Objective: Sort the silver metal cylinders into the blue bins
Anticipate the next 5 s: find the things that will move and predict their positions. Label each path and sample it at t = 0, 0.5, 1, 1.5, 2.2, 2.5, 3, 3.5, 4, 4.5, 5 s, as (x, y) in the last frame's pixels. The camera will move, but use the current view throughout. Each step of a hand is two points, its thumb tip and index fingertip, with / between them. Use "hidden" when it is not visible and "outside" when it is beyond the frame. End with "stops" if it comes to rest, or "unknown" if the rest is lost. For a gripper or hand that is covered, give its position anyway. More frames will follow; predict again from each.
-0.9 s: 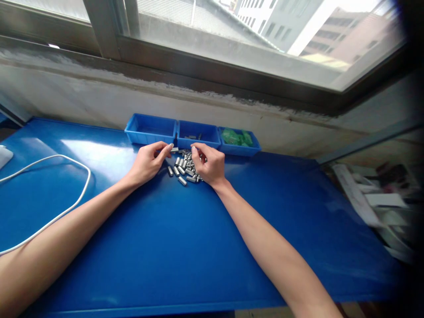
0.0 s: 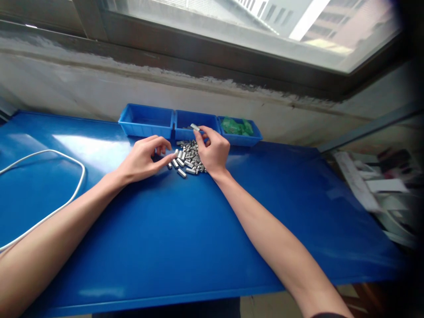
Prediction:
silver metal cylinder: (170, 165) (164, 154) (165, 146) (177, 142) (177, 144) (194, 128) hidden hidden hidden hidden hidden
silver metal cylinder: hidden hidden hidden hidden hidden hidden (175, 154) (170, 150) (166, 147) (174, 144) (177, 144)
left hand: (177, 157)/(173, 152) (166, 158)/(169, 155) (165, 149)/(168, 145) (180, 144)/(173, 138) (177, 142)/(172, 141) (180, 150)/(181, 144) (177, 154)/(180, 153) (173, 150)/(172, 148) (170, 149)/(173, 143) (180, 146)/(169, 136) (179, 145)/(172, 140)
right hand: (195, 132)/(195, 129) (200, 131)/(198, 131) (197, 133)/(193, 135) (193, 139)/(189, 135) (179, 149)/(177, 144) (196, 132)/(195, 129) (198, 130)/(199, 126) (199, 130)/(196, 130) (199, 131)/(195, 132) (191, 141)/(186, 138) (179, 150)/(177, 143)

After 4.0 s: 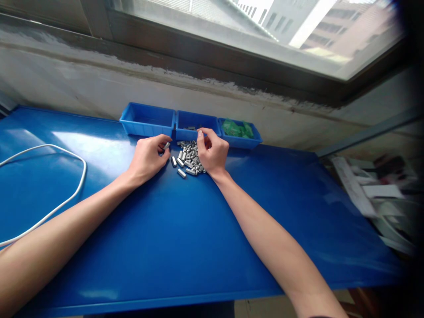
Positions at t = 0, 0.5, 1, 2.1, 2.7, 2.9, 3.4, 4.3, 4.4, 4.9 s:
silver metal cylinder: (167, 146) (176, 143) (179, 144) hidden hidden hidden hidden hidden hidden hidden
silver metal cylinder: (174, 162) (174, 162) (174, 162) (174, 158) (167, 142) (173, 140) (180, 142) hidden hidden hidden
left hand: (171, 149)/(175, 142) (182, 145)/(170, 135) (181, 144)/(173, 140) (173, 161)/(180, 155) (171, 139)/(171, 130) (176, 137)/(172, 125) (180, 144)/(173, 125) (183, 159)/(188, 156) (183, 158)/(186, 155) (180, 152)/(182, 153)
right hand: (200, 131)/(196, 132) (192, 141)/(188, 138) (180, 149)/(178, 142) (200, 131)/(195, 131) (195, 135)/(191, 136) (194, 138)/(189, 137) (182, 148)/(180, 142) (202, 129)/(199, 129) stops

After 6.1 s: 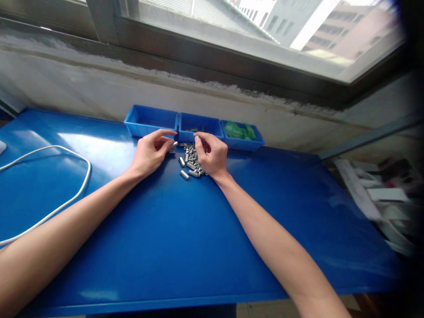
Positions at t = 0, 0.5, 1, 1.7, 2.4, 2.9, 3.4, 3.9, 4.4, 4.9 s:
silver metal cylinder: (175, 144) (182, 146) (197, 130) hidden hidden hidden hidden hidden hidden hidden
silver metal cylinder: (185, 175) (185, 175) (185, 175) hidden hidden (177, 145) (182, 148) (203, 129) hidden hidden
silver metal cylinder: hidden hidden hidden (183, 164) (183, 164) (183, 164) (183, 164) (183, 164) (183, 165) (176, 147)
left hand: (178, 141)/(178, 134) (184, 148)/(176, 131) (186, 156)/(184, 152) (182, 153)/(183, 155) (182, 156)/(183, 156) (182, 144)/(179, 139) (184, 149)/(180, 135) (186, 161)/(188, 159) (186, 167)/(185, 165) (185, 150)/(177, 147)
right hand: (197, 138)/(193, 137) (183, 150)/(181, 145) (198, 133)/(199, 132) (203, 132)/(200, 133) (203, 131)/(199, 133) (196, 139)/(192, 138) (184, 153)/(180, 145) (203, 131)/(204, 131) stops

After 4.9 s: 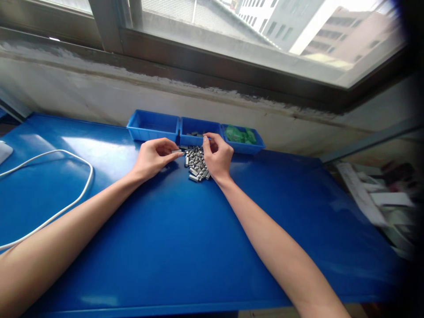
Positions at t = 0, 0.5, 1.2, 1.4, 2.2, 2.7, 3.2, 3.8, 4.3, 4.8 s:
silver metal cylinder: (177, 152) (171, 138) (184, 151) (187, 143) hidden hidden hidden hidden hidden hidden
small silver metal cylinder: hidden hidden hidden hidden hidden hidden (184, 155) (163, 130) hidden hidden
left hand: (186, 154)/(179, 151) (171, 133)/(172, 142) (185, 151)/(180, 147) (180, 145)/(180, 146) (180, 156)/(185, 151) (180, 154)/(184, 153) (186, 160)/(187, 152) (164, 127)/(163, 122) (183, 161)/(194, 155) (184, 155)/(185, 155)
right hand: (205, 137)/(202, 137) (201, 139)/(198, 138) (184, 155)/(182, 150) (188, 148)/(187, 145) (198, 141)/(195, 139) (188, 152)/(187, 155) (189, 152)/(188, 158) (190, 150)/(189, 156) (217, 137)/(208, 143) (196, 165)/(197, 154)

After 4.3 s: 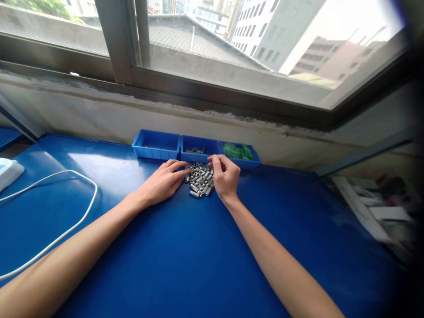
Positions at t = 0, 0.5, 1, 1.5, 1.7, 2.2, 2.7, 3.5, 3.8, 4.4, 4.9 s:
small silver metal cylinder: hidden hidden hidden (185, 171) (183, 166) (175, 150) hidden hidden hidden hidden hidden
small silver metal cylinder: hidden hidden hidden hidden hidden hidden hidden (187, 165) (174, 147) hidden hidden
left hand: (184, 177)/(195, 171) (185, 172)/(185, 172) (189, 171)/(184, 174) (190, 172)/(186, 170) (186, 167)/(183, 168) (176, 152)/(175, 147) (184, 169)/(191, 166) (192, 167)/(187, 168) (177, 146)/(173, 142) (184, 163)/(191, 159) (182, 176)/(191, 173)
right hand: (215, 155)/(207, 160) (196, 181)/(197, 170) (208, 172)/(207, 169) (198, 172)/(197, 169) (197, 169)/(196, 169) (200, 174)/(198, 170) (204, 172)/(201, 170) stops

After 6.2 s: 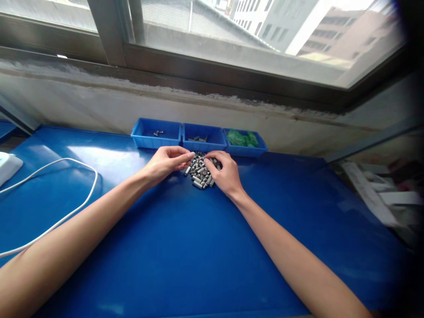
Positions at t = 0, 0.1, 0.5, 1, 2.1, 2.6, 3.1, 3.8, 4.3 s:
small silver metal cylinder: hidden hidden hidden hidden (191, 155) (166, 130) hidden hidden hidden
left hand: (197, 155)/(193, 158) (196, 154)/(193, 155) (168, 132)/(166, 124) (184, 163)/(196, 159) (198, 156)/(192, 157) (169, 132)/(169, 125) (186, 158)/(196, 154) (187, 166)/(196, 162) (187, 163)/(187, 163)

